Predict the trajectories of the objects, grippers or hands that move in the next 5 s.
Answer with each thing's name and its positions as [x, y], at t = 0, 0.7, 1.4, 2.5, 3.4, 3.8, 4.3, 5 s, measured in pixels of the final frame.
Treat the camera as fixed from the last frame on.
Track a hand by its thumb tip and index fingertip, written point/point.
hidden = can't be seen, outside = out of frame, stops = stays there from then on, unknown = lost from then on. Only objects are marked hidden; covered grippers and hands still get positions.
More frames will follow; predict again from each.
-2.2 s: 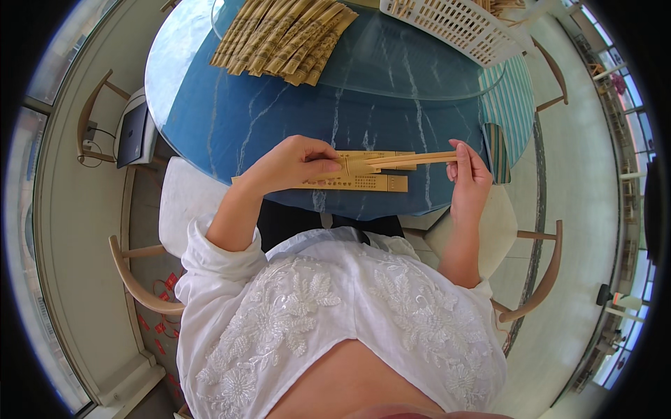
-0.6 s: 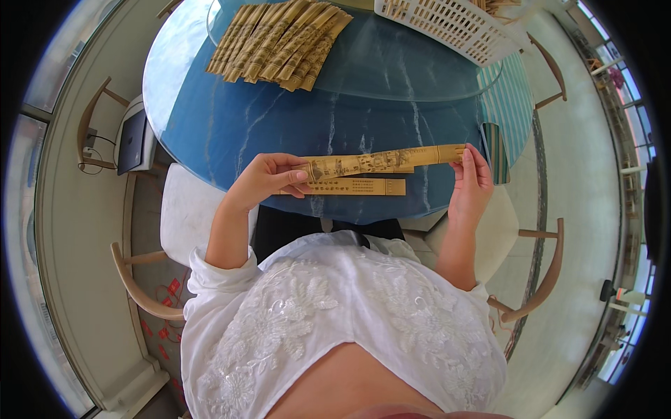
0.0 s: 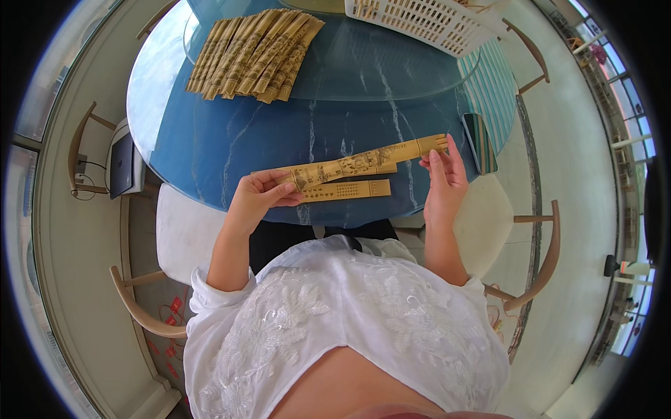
printed tan paper chopstick sleeve: [359, 163] [359, 165] [248, 47] [250, 59] stops
pair of wooden chopsticks: hidden hidden hidden hidden hidden hidden [345, 93] [364, 129]
left hand: [291, 181]/[294, 172] [292, 181]/[297, 175] [224, 91]/[228, 87] [262, 143]/[257, 147] [257, 151]/[252, 157] [257, 143]/[256, 151] [301, 155]/[313, 150] [322, 214]/[326, 206]
right hand: [431, 155]/[445, 136] [425, 155]/[444, 138] [416, 154]/[420, 138] outside outside outside [332, 98]/[334, 106] [336, 173]/[335, 169]

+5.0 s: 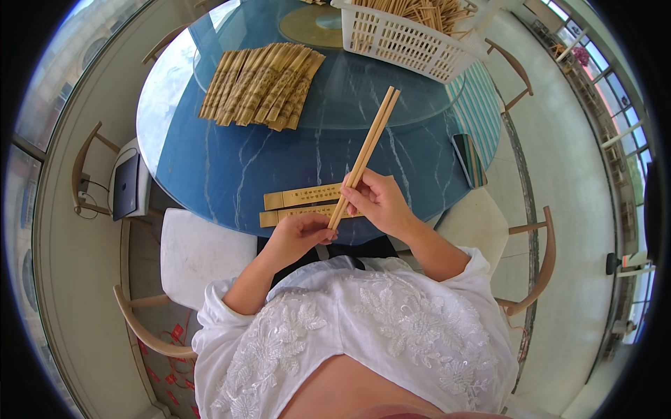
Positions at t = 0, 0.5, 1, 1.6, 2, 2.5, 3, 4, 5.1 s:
pair of wooden chopsticks: [366, 153] [433, 165] [409, 181] [398, 203] [387, 197] [395, 196] [413, 186] [422, 167] [377, 175]
printed tan paper chopstick sleeve: [321, 213] [321, 213] [321, 213] [324, 213] [323, 213] [329, 215] [331, 204] [295, 188] [340, 212]
left hand: [330, 232]/[333, 225] [356, 236]/[357, 228] [258, 211]/[257, 200] [270, 215]/[267, 198] [271, 231]/[268, 216] [267, 230]/[261, 224] [261, 223]/[260, 221] [241, 212]/[232, 216] [351, 222]/[351, 201]
right hand: [344, 192]/[342, 189] [417, 191]/[402, 190] [412, 191]/[412, 175] [390, 214]/[390, 195] [389, 214]/[392, 197] [395, 211]/[398, 204] [408, 199]/[408, 194] [408, 181]/[412, 176] [369, 214]/[366, 208]

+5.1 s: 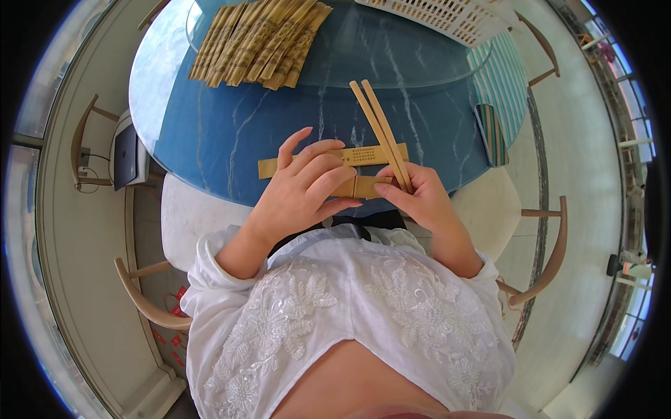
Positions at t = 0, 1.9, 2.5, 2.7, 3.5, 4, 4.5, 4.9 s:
pair of wooden chopsticks: [387, 144] [352, 143] [352, 144] [352, 143] [406, 147] [434, 165] [440, 165] [430, 162]
printed tan paper chopstick sleeve: [340, 188] [326, 162] [327, 163] [326, 163] [314, 161] [307, 159] stops
left hand: [353, 197]/[353, 175] [352, 180]/[358, 170] [355, 178]/[359, 171] [357, 177]/[359, 172] [360, 163]/[358, 157] [354, 155]/[353, 149] [355, 161]/[355, 155] [355, 166]/[354, 159]
right hand: [374, 188]/[372, 180] [370, 175]/[365, 167] [369, 175]/[366, 163] [370, 174]/[366, 157] [416, 160]/[408, 136] [439, 173]/[435, 153] [442, 174]/[436, 155] [429, 169]/[422, 152]

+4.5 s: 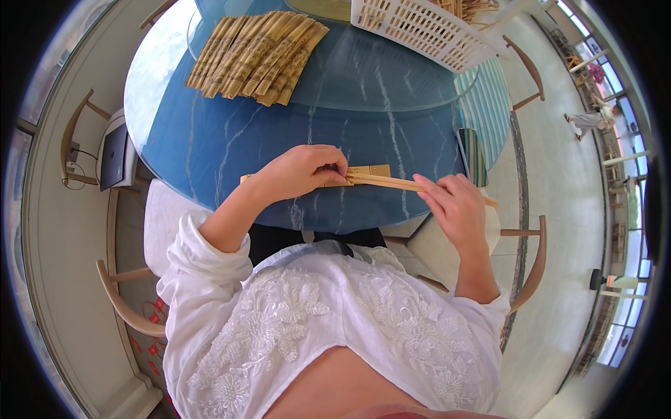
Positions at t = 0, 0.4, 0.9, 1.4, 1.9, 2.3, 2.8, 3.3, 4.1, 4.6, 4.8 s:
pair of wooden chopsticks: [421, 186] [412, 184] [387, 175] [365, 175] [336, 169] [329, 172] [325, 172] [322, 164] [333, 174] [356, 175] [362, 172]
printed tan paper chopstick sleeve: [296, 179] [295, 179] [304, 175] [299, 173] [264, 176] [258, 179] [253, 180] [252, 172] [272, 178] [271, 175] [278, 173]
left hand: [341, 180]/[341, 174] [340, 185]/[339, 178] [352, 185]/[353, 173] [322, 183]/[335, 158] [276, 181]/[283, 169] [268, 183]/[273, 172] [266, 185]/[271, 172] [261, 179]/[266, 165] [286, 182]/[291, 171] [301, 178]/[307, 165] [306, 177]/[314, 165]
right hand: [423, 195]/[418, 177] [410, 190]/[405, 174] [383, 186]/[375, 171] [367, 186]/[365, 164] [374, 92]/[406, 29] outside outside [365, 106]/[361, 84] [384, 182]/[377, 174] [392, 177]/[378, 167] [397, 174]/[385, 163]

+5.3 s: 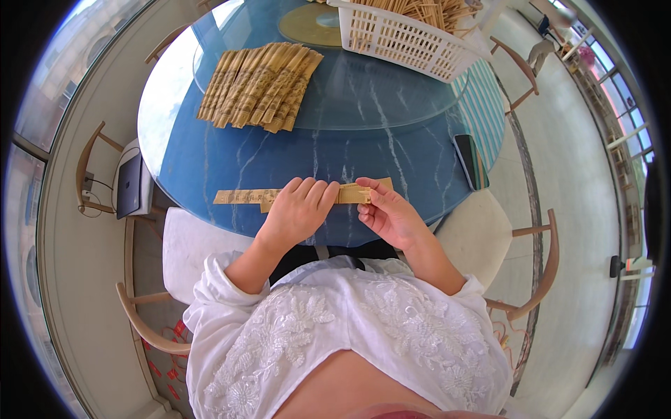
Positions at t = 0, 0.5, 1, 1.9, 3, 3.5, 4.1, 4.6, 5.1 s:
printed tan paper chopstick sleeve: [294, 196] [293, 197] [349, 203] [273, 85] [261, 88] stops
left hand: [325, 200]/[332, 184] [327, 204]/[336, 188] [272, 203]/[274, 183] [228, 135]/[237, 136] [209, 112]/[214, 111] [227, 142]/[215, 131] [306, 215]/[302, 195] stops
right hand: [371, 189]/[357, 180] [373, 194]/[362, 199] [430, 203]/[420, 197] [408, 175]/[404, 168] [410, 79]/[407, 68] [402, 10]/[405, 6] [398, 11]/[410, 16] [382, 22]/[397, 27] [383, 18]/[392, 24]

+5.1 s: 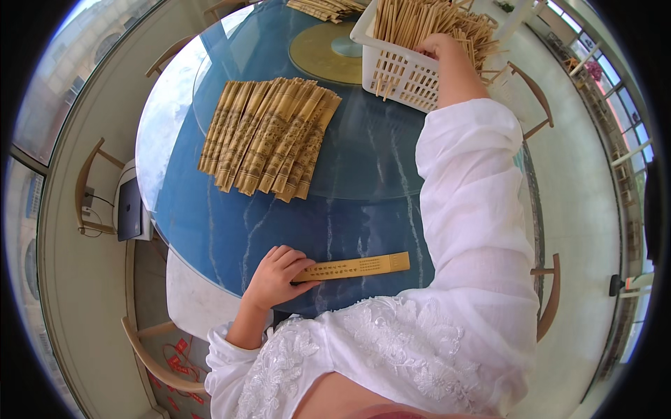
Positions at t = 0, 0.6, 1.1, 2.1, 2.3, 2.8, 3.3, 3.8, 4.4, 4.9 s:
pair of wooden chopsticks: hidden [445, 33] [487, 7] [371, 223] [383, 193] [375, 232] [378, 219] [413, 194] [432, 184] [422, 190]
printed tan paper chopstick sleeve: [342, 269] [343, 267] [343, 260] [344, 274] [349, 264] [339, 263] [337, 254] [332, 228] [359, 247] [367, 226]
left hand: [316, 282]/[313, 264] [312, 280]/[308, 261] [314, 275]/[311, 255] [307, 260]/[309, 242] [305, 272]/[306, 258] [282, 277]/[278, 258] [273, 267]/[272, 261] [274, 269]/[279, 260] [301, 288]/[298, 280] [327, 278]/[328, 270]
right hand: [406, 47]/[414, 54] [432, 37]/[449, 51] [473, 11]/[469, 15] [382, 250]/[373, 236] [386, 215]/[383, 201] [383, 257]/[390, 239] [385, 242]/[388, 234] [421, 229]/[395, 211] [422, 212]/[413, 206] [413, 216]/[400, 204]

